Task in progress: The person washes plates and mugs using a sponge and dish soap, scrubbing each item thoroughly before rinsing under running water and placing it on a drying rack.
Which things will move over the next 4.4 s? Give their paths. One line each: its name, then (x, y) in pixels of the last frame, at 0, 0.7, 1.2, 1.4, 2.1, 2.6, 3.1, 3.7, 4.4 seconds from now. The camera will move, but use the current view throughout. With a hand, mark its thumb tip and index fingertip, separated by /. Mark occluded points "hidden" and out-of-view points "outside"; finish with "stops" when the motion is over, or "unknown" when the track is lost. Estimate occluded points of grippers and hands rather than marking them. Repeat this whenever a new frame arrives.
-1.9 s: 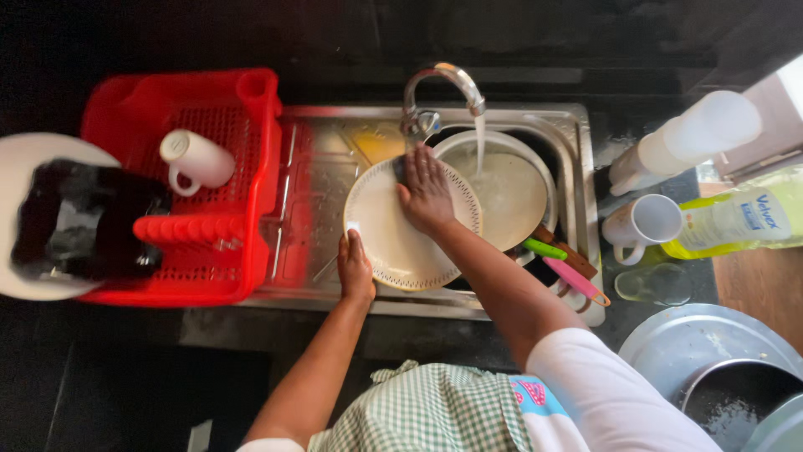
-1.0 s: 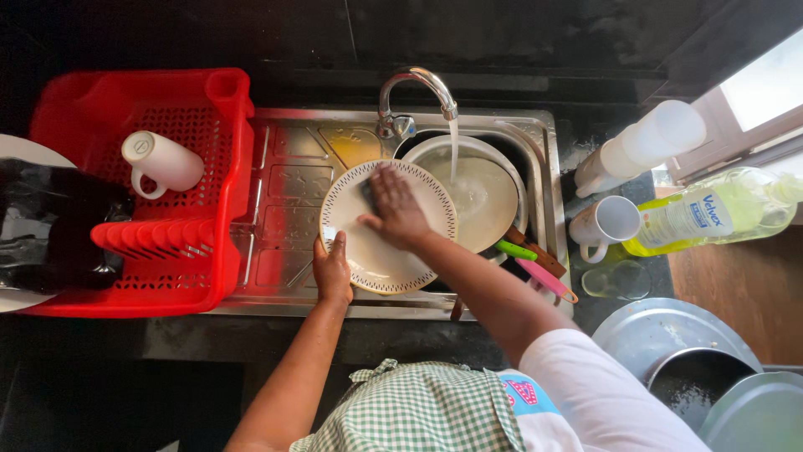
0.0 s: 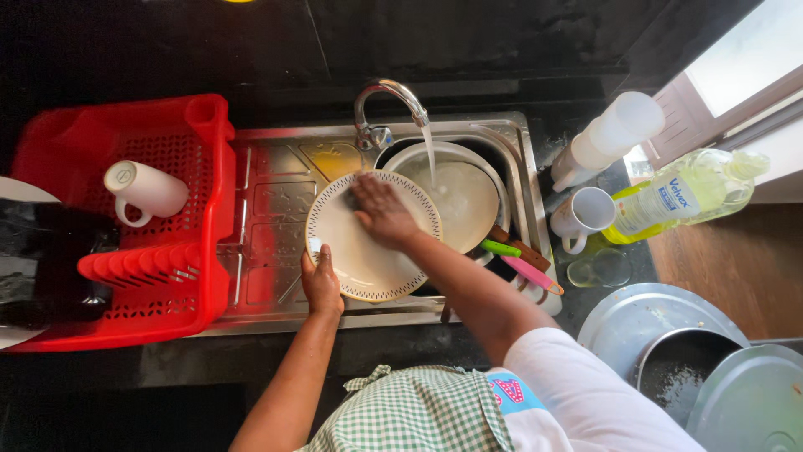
large patterned-rim plate with yellow underside: (374, 236) (378, 234) (379, 235) (373, 234) (377, 235) (460, 239) (416, 220) (405, 217) (359, 231)
dark scouring sponge: (360, 196) (319, 229) (378, 188) (323, 252) (396, 192) (514, 161) (471, 173) (415, 173) (323, 254)
left hand: (326, 246)/(313, 242) (309, 249)/(330, 258) (317, 250)/(320, 246) (313, 245)/(322, 244) (330, 242)/(325, 243) (421, 264)/(425, 263) (382, 241)/(383, 229) (349, 221)/(358, 211) (291, 254)/(310, 254)
right hand: (350, 218)/(348, 185) (314, 262)/(307, 222) (351, 215)/(368, 172) (316, 285)/(306, 249) (380, 219)/(389, 183) (543, 174)/(500, 157) (459, 160)/(470, 175) (404, 161)/(402, 150) (316, 293)/(297, 271)

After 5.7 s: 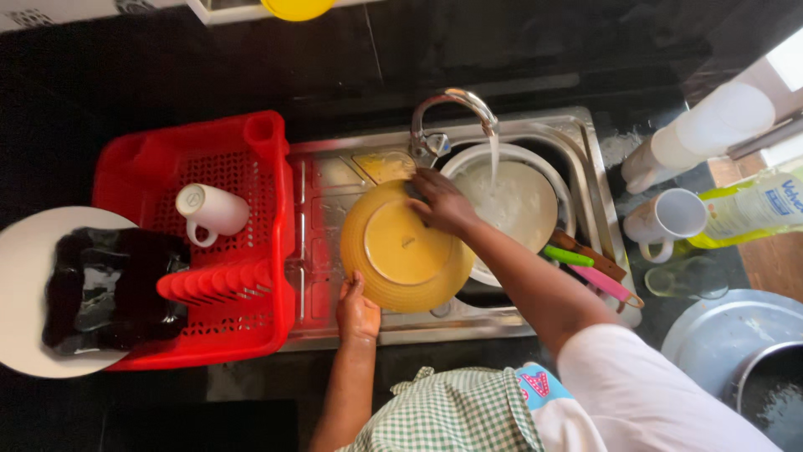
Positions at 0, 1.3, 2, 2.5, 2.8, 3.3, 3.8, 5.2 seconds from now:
large patterned-rim plate with yellow underside: (406, 246) (436, 240) (519, 191) (479, 197) (461, 201) (503, 205) (523, 186) (524, 213)
dark scouring sponge: (418, 192) (363, 154) stops
left hand: (360, 274)/(356, 276) (387, 268)/(380, 260) (448, 194)/(445, 189) (412, 195)/(411, 186) (400, 204)/(397, 194) (430, 209)/(429, 197) (456, 189)/(445, 166) (454, 217)/(459, 199)
right hand: (403, 209)/(406, 178) (498, 207)/(494, 198) (591, 195)/(594, 183) (555, 181)/(549, 186) (526, 169)/(518, 184) (580, 190)/(576, 192) (594, 173)/(590, 176) (589, 254)/(578, 257)

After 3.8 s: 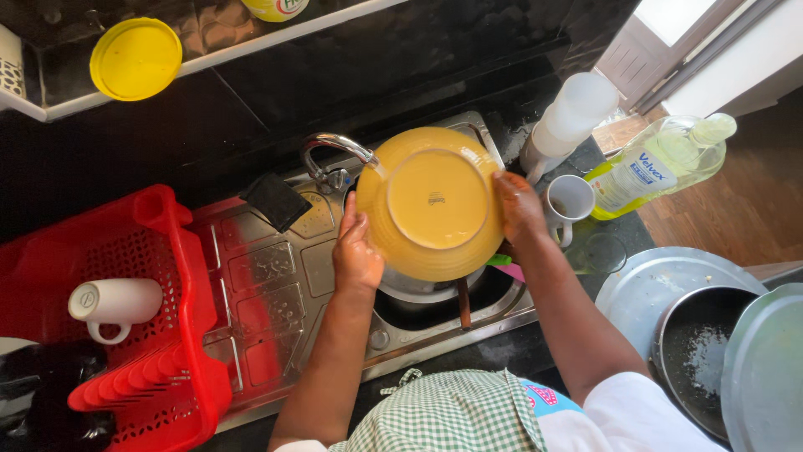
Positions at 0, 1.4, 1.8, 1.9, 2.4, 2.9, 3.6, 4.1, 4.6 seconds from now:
large patterned-rim plate with yellow underside: (430, 203) (431, 233) (418, 230) (416, 226) (421, 219) (426, 208) (426, 230) (396, 227) (340, 254)
left hand: (366, 222)/(352, 201) (372, 248)/(376, 228) (351, 240)/(354, 228) (348, 232)/(352, 220) (342, 232)/(359, 223) (387, 255)/(383, 252) (381, 283)/(380, 274) (365, 280)/(348, 259) (300, 311)/(276, 284)
right hand: (492, 176)/(491, 179) (487, 268)/(477, 274) (494, 236)/(493, 220) (489, 230)/(483, 218) (480, 222)/(488, 207) (488, 216)/(494, 202) (486, 244)/(496, 222) (448, 247)/(449, 230) (398, 295)/(385, 268)

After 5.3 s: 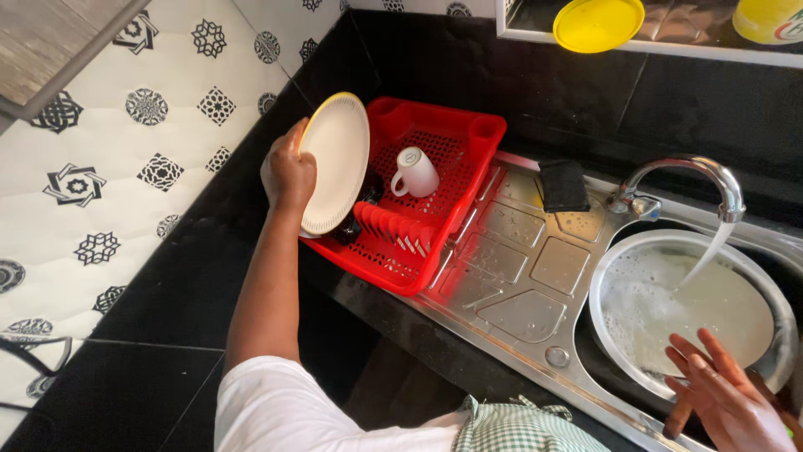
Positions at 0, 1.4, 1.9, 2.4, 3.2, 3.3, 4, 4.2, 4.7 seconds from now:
large patterned-rim plate with yellow underside: (333, 164) (363, 197) stops
dark scouring sponge: (563, 186) (545, 196) (519, 250) (569, 293) (654, 311) (659, 312) (647, 318) (631, 327) (669, 316)
left hand: (298, 163)/(306, 125) (573, 225)/(571, 205) (517, 236)/(516, 232) (562, 280)/(564, 279) (629, 280)/(662, 289) (629, 282)/(662, 292) (643, 297)/(656, 304) (627, 312)/(634, 316) (657, 307)/(664, 309)
right hand: (707, 379)/(702, 335) outside outside outside outside outside outside outside outside

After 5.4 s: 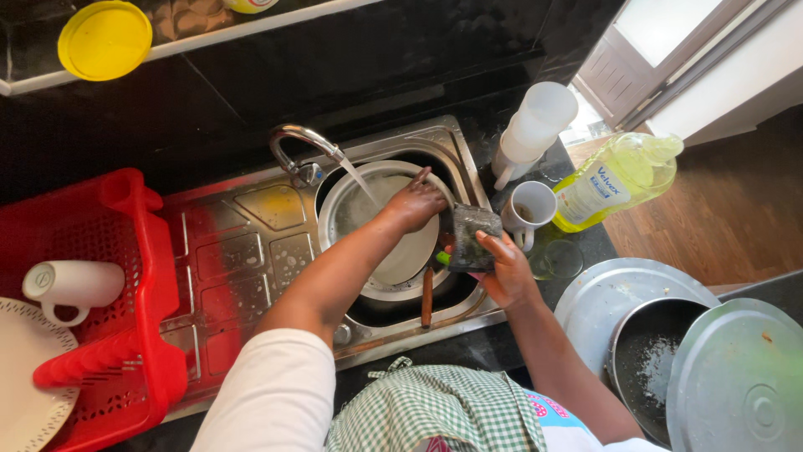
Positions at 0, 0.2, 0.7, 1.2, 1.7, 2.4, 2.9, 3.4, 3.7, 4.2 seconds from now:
dark scouring sponge: (474, 239) (485, 236) (487, 228) (476, 223) (418, 224) (302, 217) (329, 242) (256, 245) (333, 230) (241, 251)
small white plate with thin dark rim: (389, 230) (379, 234) (388, 214) (362, 241) (357, 245) (325, 256) (308, 253) (306, 252) stops
left hand: (435, 217)/(450, 212) (434, 223)/(432, 227) (373, 215)/(384, 205) (315, 267)/(316, 253) (309, 268)/(309, 264) (260, 274)/(273, 269) (250, 279)/(252, 275) (259, 275)/(252, 270) (266, 278)/(251, 273) (241, 277)/(250, 270)
right hand: (476, 240)/(477, 233) (485, 239)/(487, 226) (493, 235)/(487, 219) (482, 229)/(480, 214) (413, 238)/(419, 219) (309, 246)/(298, 212) (334, 269)/(322, 232) (252, 281)/(236, 242) (328, 264)/(325, 224) (230, 291)/(214, 255)

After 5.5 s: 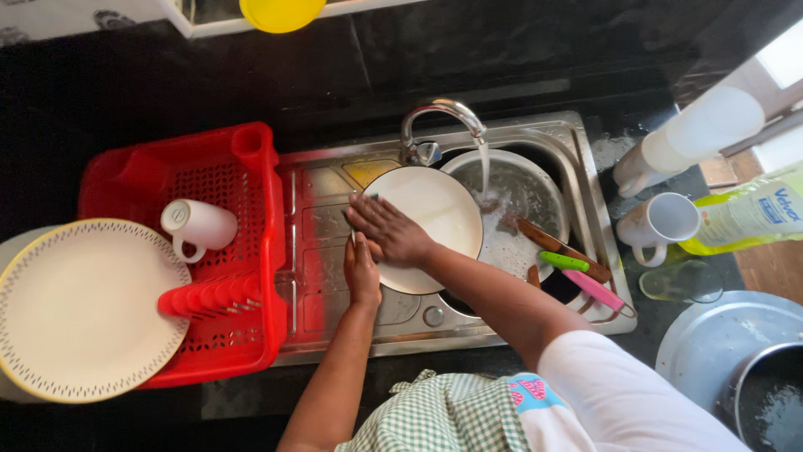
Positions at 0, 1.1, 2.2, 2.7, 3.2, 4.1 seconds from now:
dark scouring sponge: (363, 213) (423, 236) (392, 225) (509, 238) (539, 266) (482, 200)
small white plate with thin dark rim: (419, 230) (415, 231) (415, 228) (424, 244) (499, 244) (451, 257)
left hand: (359, 235)/(370, 235) (367, 236)/(359, 232) (341, 239)/(344, 236) (383, 240)/(373, 241) (479, 268)/(479, 267) (379, 272)/(404, 256)
right hand: (361, 251)/(343, 218) (412, 279)/(408, 236) (373, 266)/(366, 224) (515, 265)/(513, 237) (509, 315)/(536, 257) (473, 186)/(482, 201)

